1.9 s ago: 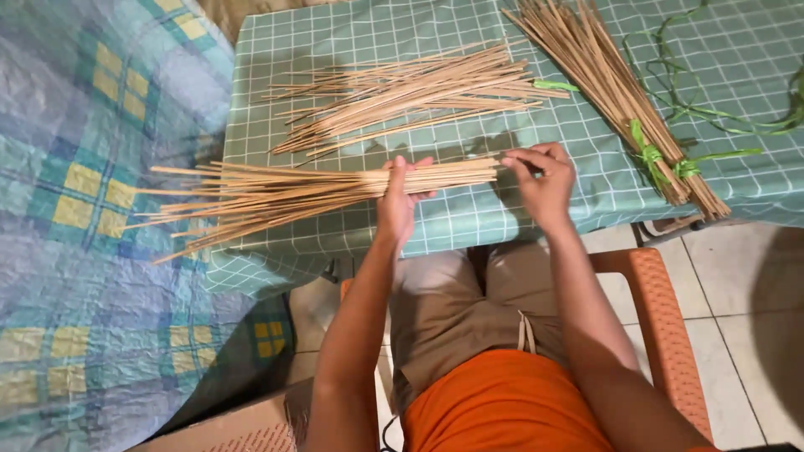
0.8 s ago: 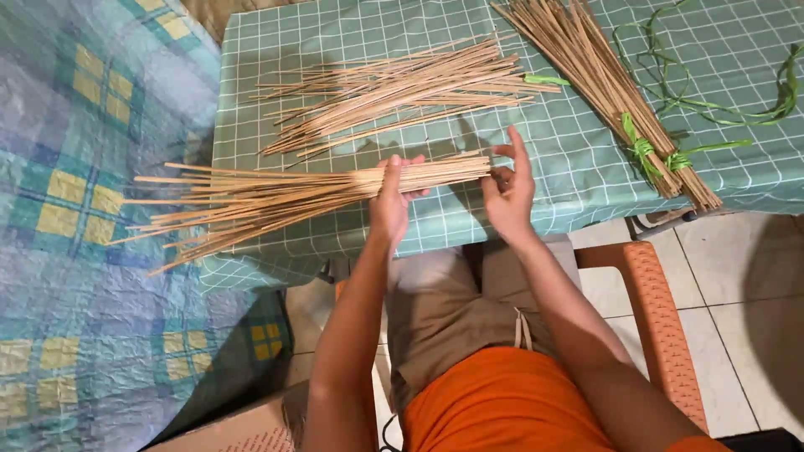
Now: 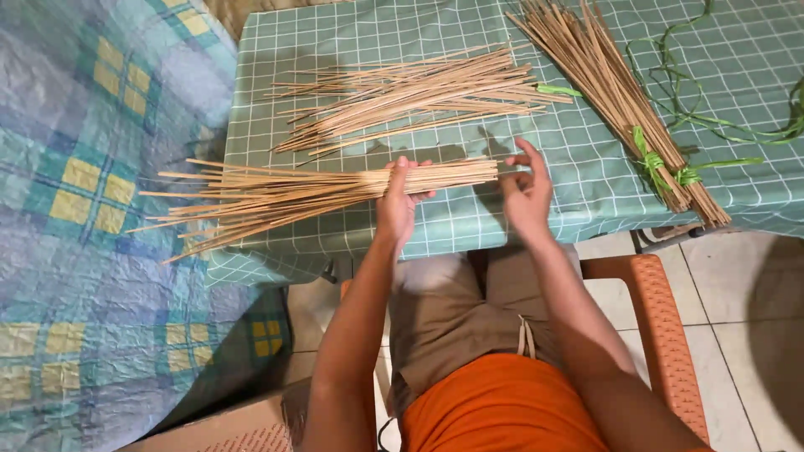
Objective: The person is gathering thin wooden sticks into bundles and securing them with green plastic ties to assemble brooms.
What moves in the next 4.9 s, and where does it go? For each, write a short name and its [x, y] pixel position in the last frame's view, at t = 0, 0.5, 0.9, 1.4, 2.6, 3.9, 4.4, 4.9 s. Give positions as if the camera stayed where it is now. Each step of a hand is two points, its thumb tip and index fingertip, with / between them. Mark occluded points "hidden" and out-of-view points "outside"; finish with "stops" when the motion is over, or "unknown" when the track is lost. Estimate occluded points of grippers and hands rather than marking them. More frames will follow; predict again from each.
thin wooden stick: [421, 126] [415, 129] [420, 108] [359, 161] [369, 173] hidden hidden hidden
left hand: [401, 160]/[412, 166] [405, 159]/[414, 166] [405, 158]/[416, 162] [413, 165]/[420, 151] [396, 158]/[403, 163] [411, 161]/[416, 161] [404, 162]/[409, 164] [414, 157]/[419, 161]
right hand: [509, 180]/[520, 139] [505, 118]/[504, 111] [536, 113]/[527, 109] [515, 170]/[500, 168] [527, 177]/[550, 133] outside/[751, 428] [539, 200]/[531, 135] [513, 115]/[516, 102]

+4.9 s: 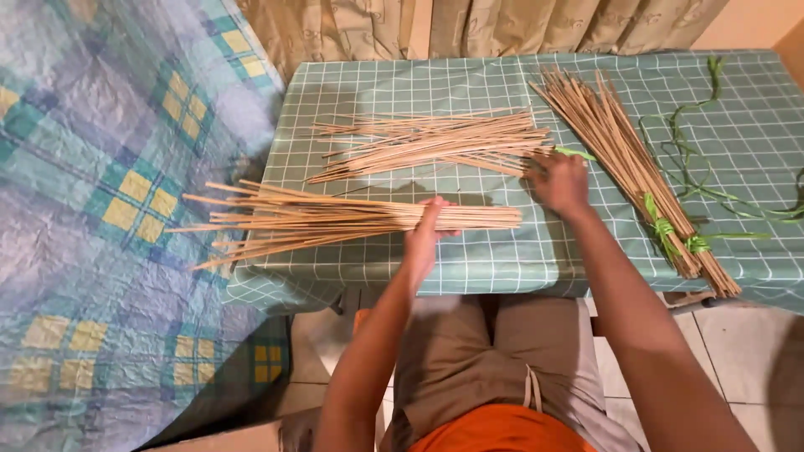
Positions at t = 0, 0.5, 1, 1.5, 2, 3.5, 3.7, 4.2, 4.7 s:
bundle of thin wooden sticks: [364, 216] [379, 213] stops
thin wooden stick: hidden [445, 147] [499, 152] [531, 166] [413, 204] hidden hidden hidden hidden
thin wooden stick: hidden hidden hidden hidden hidden [490, 175] [502, 172] [399, 202] hidden
left hand: [436, 199]/[439, 203] [441, 194]/[443, 198] [438, 195]/[443, 199] [444, 198]/[444, 183] [439, 198]/[447, 197] [445, 199]/[446, 188] [448, 199]/[446, 186] [447, 200]/[455, 203] [446, 201]/[452, 204]
right hand: [530, 169]/[533, 158] [548, 167]/[545, 163] [640, 156]/[644, 154] [677, 199]/[691, 207] [560, 204]/[573, 206] [592, 196]/[586, 196] [602, 203]/[595, 201] [535, 212]/[533, 212] [540, 219]/[537, 191]

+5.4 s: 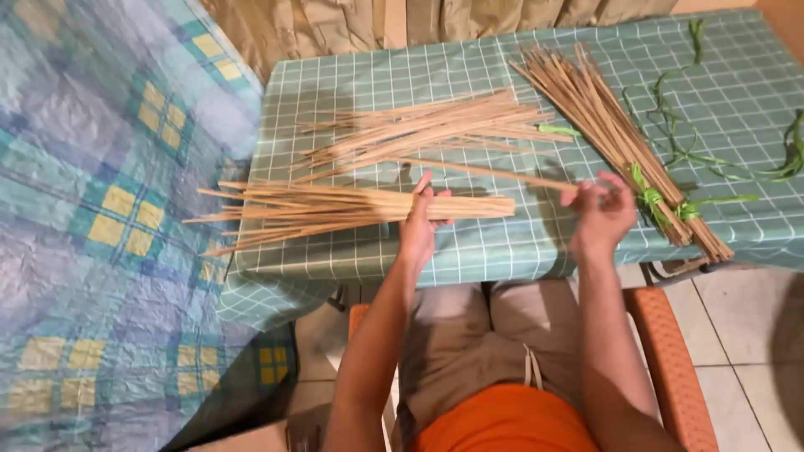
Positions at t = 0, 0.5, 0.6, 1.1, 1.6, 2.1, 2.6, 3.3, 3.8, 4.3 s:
thin wooden stick: [471, 169] [506, 142] [487, 148] [402, 184] [373, 193] [371, 187] hidden hidden hidden hidden
thin wooden stick: hidden hidden hidden hidden hidden hidden hidden hidden [429, 142] [462, 124]
left hand: [429, 189]/[428, 174] [428, 187]/[427, 171] [428, 188]/[424, 171] [434, 188]/[432, 174] [433, 189]/[434, 185] stops
right hand: [588, 181]/[605, 171] [625, 174]/[650, 163] [608, 179]/[632, 166] [546, 188]/[563, 176] [528, 192]/[540, 187] [518, 196]/[525, 189] [513, 200]/[515, 198] [529, 182]/[524, 179] [505, 144]/[508, 141] [578, 118]/[582, 122]

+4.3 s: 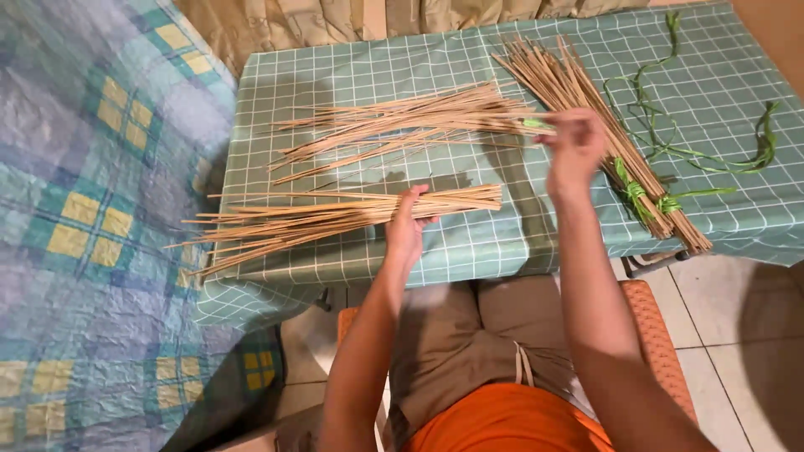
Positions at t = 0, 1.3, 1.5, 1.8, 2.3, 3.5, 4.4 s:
bundle of thin wooden sticks: [352, 212] [350, 210] [349, 211] [349, 210] [345, 212] [338, 212] [342, 255]
thin wooden stick: hidden [426, 142] [420, 148] [422, 152] [433, 118] [354, 195] hidden
left hand: [415, 189]/[424, 185] [416, 191]/[422, 188] [415, 190]/[421, 188] [416, 190]/[421, 188] [419, 191]/[420, 175] [409, 185]/[412, 193] [440, 208]/[459, 218]
right hand: [563, 115]/[568, 119] [507, 167]/[506, 141] [501, 168]/[501, 152] [511, 176]/[508, 164] [566, 144]/[545, 141] [488, 200]/[514, 167] [533, 171]/[509, 197]

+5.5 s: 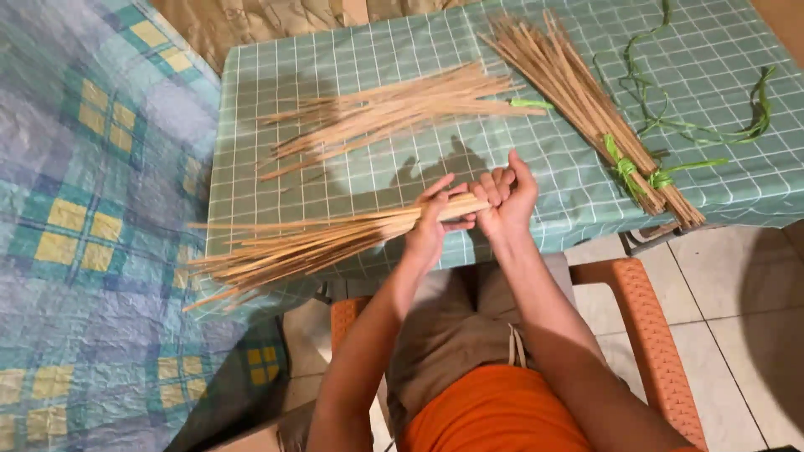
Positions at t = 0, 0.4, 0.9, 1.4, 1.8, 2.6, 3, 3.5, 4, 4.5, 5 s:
bundle of thin wooden sticks: [345, 234] [346, 227] [349, 214] [317, 215] [310, 217] [304, 218] [305, 219] [310, 226] [309, 228] [305, 231] [299, 234]
long green plastic tie: [633, 75] [633, 75] [633, 75] [633, 75] [698, 38] [527, 85] [482, 99] [493, 123] [493, 141] [491, 137] [468, 130]
left hand: [444, 193]/[459, 187] [440, 200]/[454, 196] [415, 191]/[427, 188] [376, 185]/[390, 184] [369, 190]/[385, 184] [351, 190]/[374, 185] [348, 190]/[371, 188] [363, 194]/[379, 193] [367, 202]/[382, 200] [373, 203]/[389, 202] [375, 202]/[389, 201]
right hand: [515, 155]/[508, 185] [513, 160]/[506, 189] [513, 157]/[503, 164] [644, 105]/[660, 115] [688, 40]/[687, 51] [474, 92]/[462, 76] [430, 139]/[418, 135] [541, 117]/[545, 96] [635, 95]/[648, 29] [650, 25]/outside [539, 138]/[532, 122]

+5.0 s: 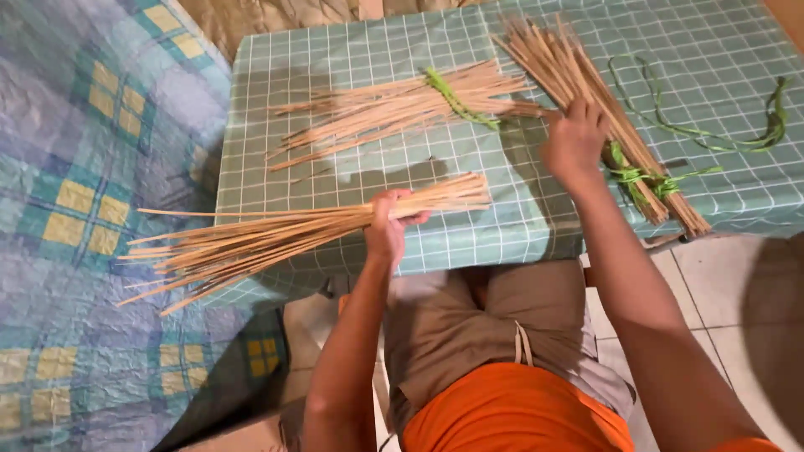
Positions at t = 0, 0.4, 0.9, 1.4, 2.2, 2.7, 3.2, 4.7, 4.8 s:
bundle of thin wooden sticks: [314, 225] [315, 228] [315, 229] [336, 221] [391, 208] [399, 193] [335, 179] [350, 203] [325, 200]
long green plastic tie: [492, 126] [482, 138] [489, 117] [521, 122] [487, 185] [487, 180] [482, 175] [486, 208] [474, 173]
left hand: [392, 195]/[406, 195] [390, 193]/[405, 192] [389, 193]/[402, 193] [441, 187]/[457, 190] [448, 167]/[466, 165] [457, 161]/[479, 161] [430, 141]/[446, 143] [429, 186]/[448, 191] [417, 163]/[439, 166]
right hand: [561, 137]/[554, 120] [494, 117]/[493, 114] [483, 123]/[486, 119] [511, 116]/[507, 113] [490, 180]/[482, 194] [493, 186]/[482, 202] [518, 191]/[508, 184] [484, 184]/[475, 181] [470, 232]/[463, 221]

